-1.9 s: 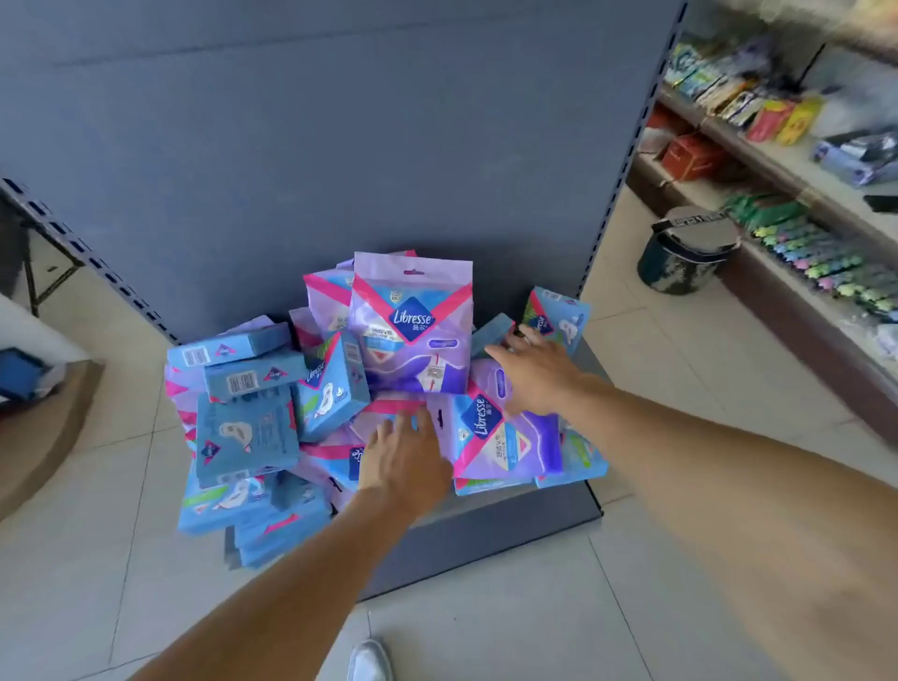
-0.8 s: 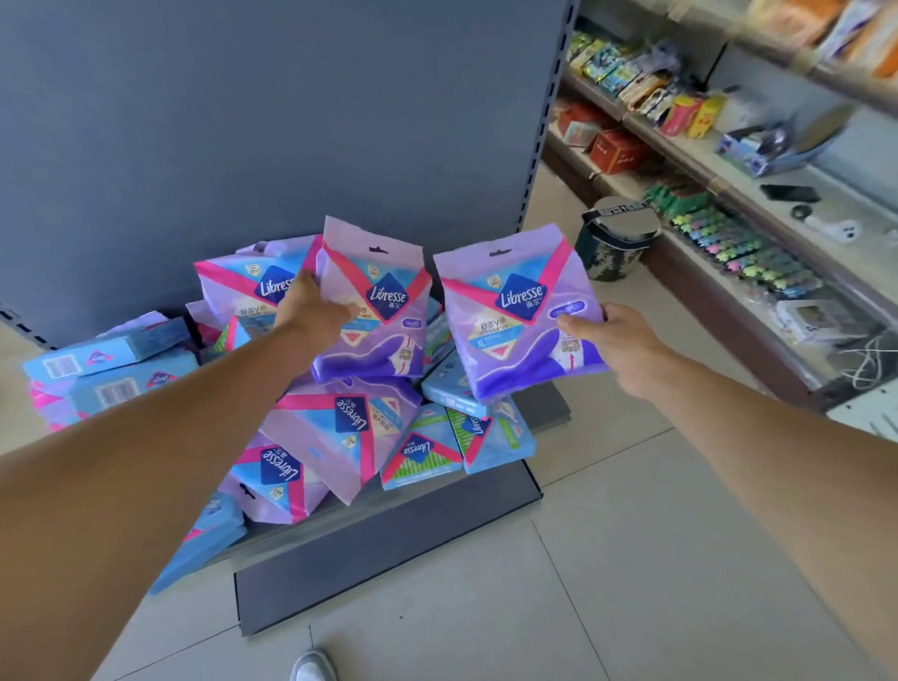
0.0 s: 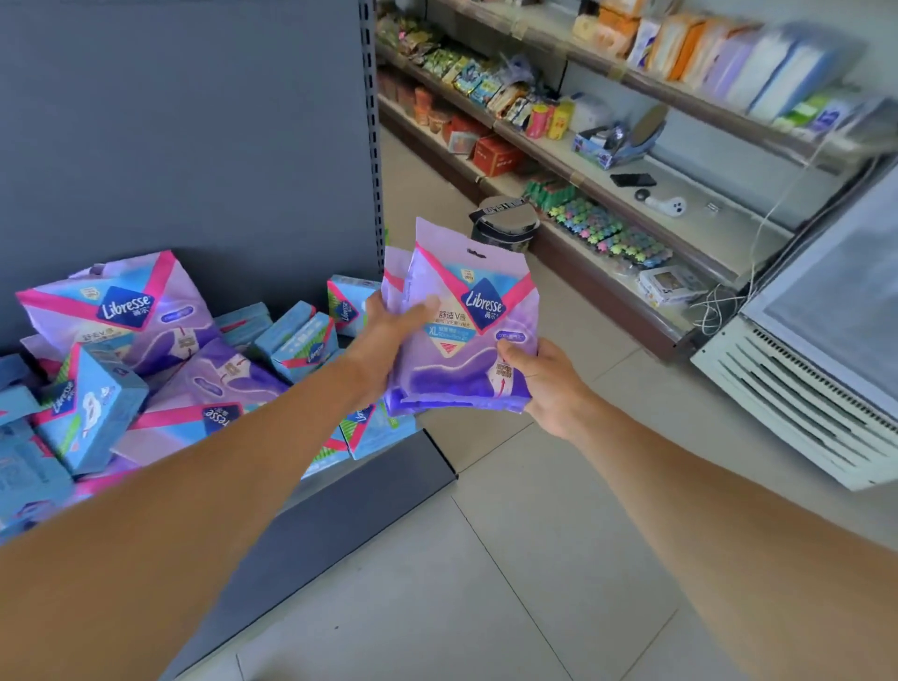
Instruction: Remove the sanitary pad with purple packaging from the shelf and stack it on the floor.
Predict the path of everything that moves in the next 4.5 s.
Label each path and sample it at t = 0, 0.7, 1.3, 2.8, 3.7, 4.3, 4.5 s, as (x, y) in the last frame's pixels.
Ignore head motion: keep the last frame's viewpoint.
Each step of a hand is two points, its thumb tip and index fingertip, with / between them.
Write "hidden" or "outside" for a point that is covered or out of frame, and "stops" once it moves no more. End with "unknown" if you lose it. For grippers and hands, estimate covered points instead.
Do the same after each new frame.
purple Libresse pad pack: (463, 323) (579, 466) (625, 551) (660, 612) hidden hidden hidden
purple Libresse pad pack: (396, 298) (538, 426) (595, 510) (646, 639) hidden hidden hidden
left hand: (443, 303)/(421, 303) (547, 510)/(570, 430) (580, 577)/(615, 519) (625, 605)/(647, 578) (524, 421)/(508, 381) (268, 545)/(223, 482) (222, 555)/(178, 482)
right hand: (491, 344)/(491, 343) (580, 495)/(623, 457) (616, 584)/(657, 550) (666, 626)/(676, 602) (575, 408)/(562, 366) (365, 492)/(345, 432) (319, 495)/(300, 434)

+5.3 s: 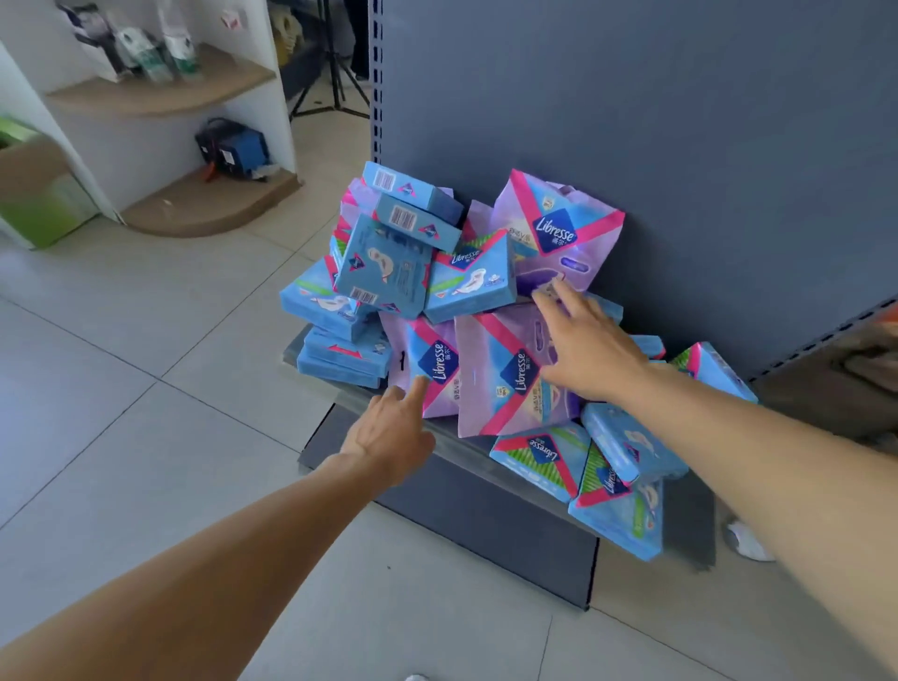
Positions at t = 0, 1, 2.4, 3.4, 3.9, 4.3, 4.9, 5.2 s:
purple Libresse pad pack: (509, 371) (511, 333) (338, 441) (395, 414) (455, 464) outside outside outside
purple Libresse pad pack: (428, 362) (428, 362) (465, 359) (581, 419) (610, 553) outside outside outside
left hand: (421, 433)/(426, 378) (490, 411)/(447, 366) (303, 462)/(310, 441) (375, 444)/(374, 410) (451, 512)/(456, 475) outside outside outside
right hand: (542, 371)/(539, 287) (537, 343)/(542, 316) (483, 364)/(512, 329) (613, 428)/(618, 421) (661, 610)/(646, 550) outside outside outside

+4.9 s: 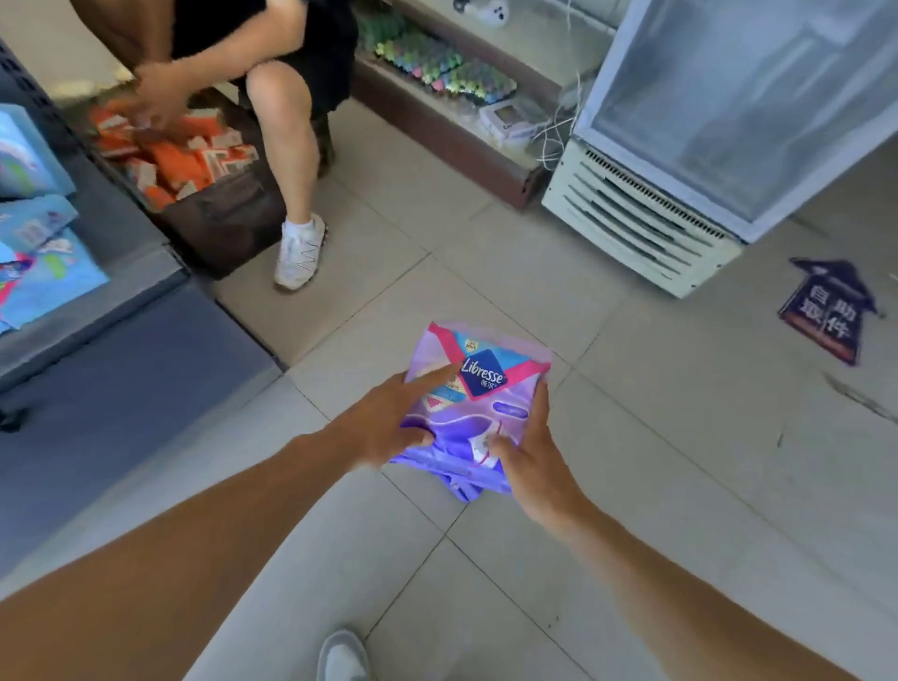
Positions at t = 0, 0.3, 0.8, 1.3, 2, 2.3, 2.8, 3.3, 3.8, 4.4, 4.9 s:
purple Libresse pad pack: (435, 469) (407, 446) (377, 418) (389, 423) (388, 428) stops
purple Libresse pad pack: (474, 404) (440, 397) (401, 386) (415, 398) (408, 410) stops
left hand: (427, 431)/(455, 361) (395, 405)/(430, 359) (371, 389)/(398, 364) (382, 406)/(411, 380) (255, 350)/(242, 297) (82, 404)/(51, 344) outside outside outside outside outside
right hand: (490, 432)/(531, 370) (445, 417)/(470, 391) (392, 411)/(417, 392) (414, 418)/(431, 402) (298, 358)/(303, 317) (207, 364)/(199, 314) outside outside outside outside outside

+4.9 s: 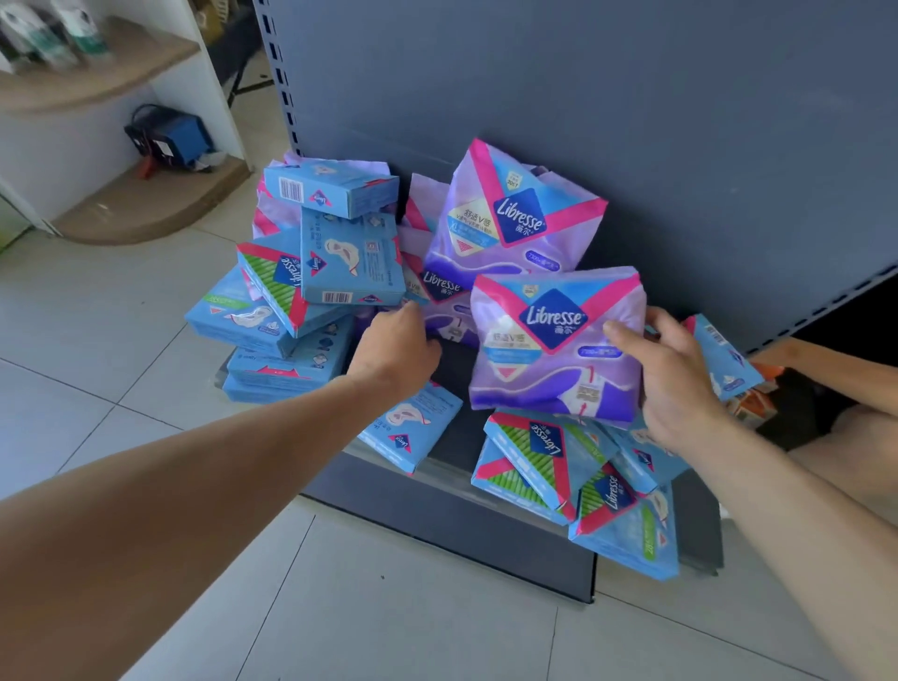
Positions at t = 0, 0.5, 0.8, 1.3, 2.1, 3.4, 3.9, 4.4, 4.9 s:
purple Libresse pad pack: (557, 344) (616, 368) (614, 358) (570, 306) outside outside outside outside outside
purple Libresse pad pack: (516, 222) (507, 231) (518, 248) (441, 269) outside outside outside outside outside
left hand: (426, 336)/(417, 326) (481, 234)/(444, 163) (488, 249)/(481, 213) (444, 279)/(441, 249) (620, 656)/(678, 474) outside outside outside outside
right hand: (601, 325)/(608, 319) (682, 350)/(668, 347) (682, 342)/(671, 340) (643, 305)/(636, 298) outside outside outside outside outside

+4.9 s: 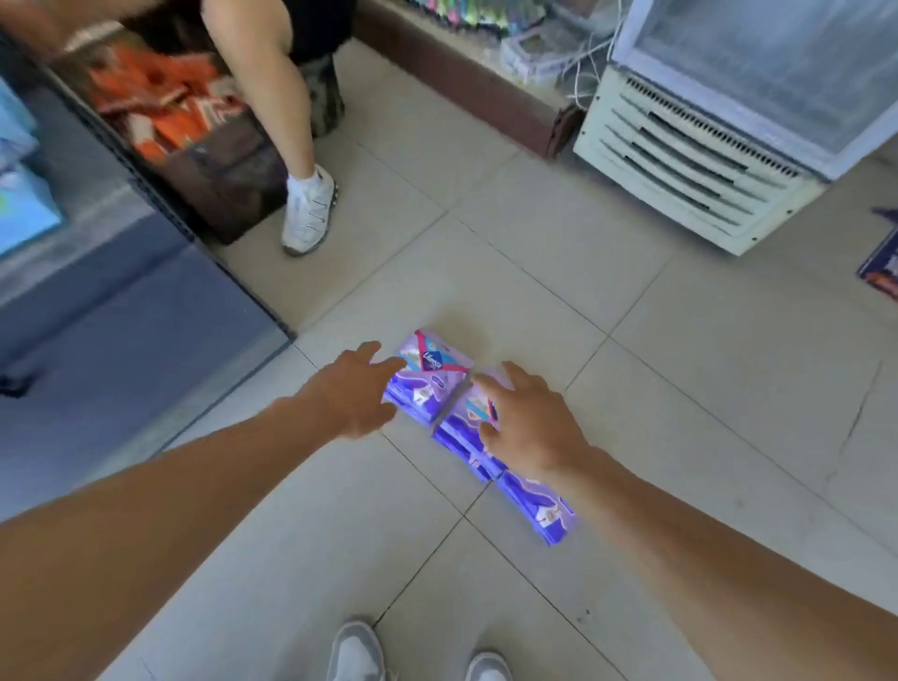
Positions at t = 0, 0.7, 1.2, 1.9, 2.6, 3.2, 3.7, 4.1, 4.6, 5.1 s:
right hand: (477, 418)/(472, 369) outside outside outside outside outside outside outside outside outside

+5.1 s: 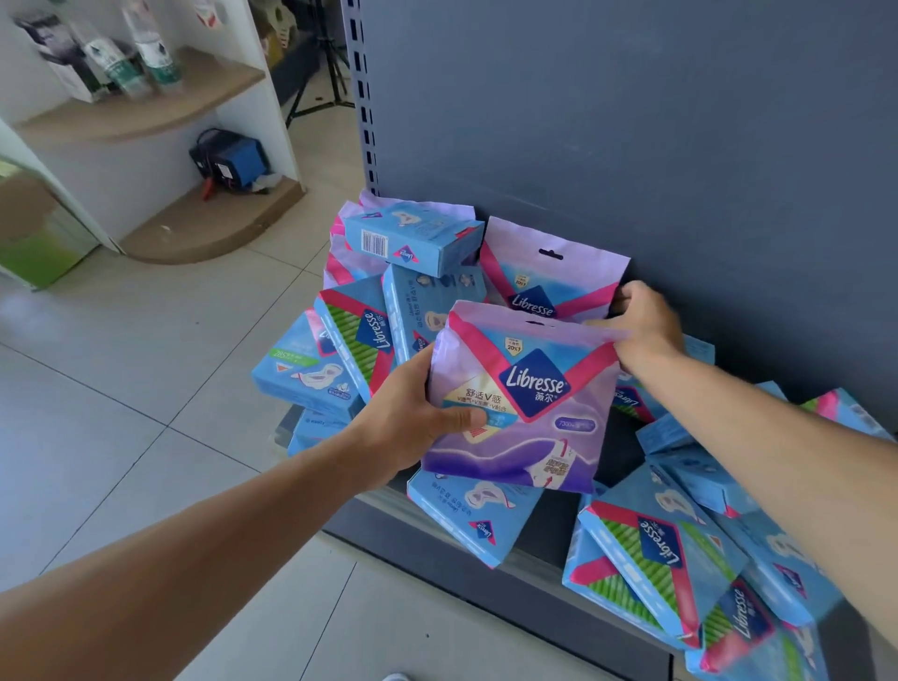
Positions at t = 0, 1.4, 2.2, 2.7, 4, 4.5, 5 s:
purple Libresse pad pack: (522, 397) (575, 491) hidden hidden outside outside hidden
purple Libresse pad pack: (550, 278) (834, 614) hidden hidden outside outside hidden
left hand: (487, 413)/(476, 374) (600, 532)/(585, 464) outside unknown
right hand: (580, 318)/(605, 308) outside/(834, 464) unknown

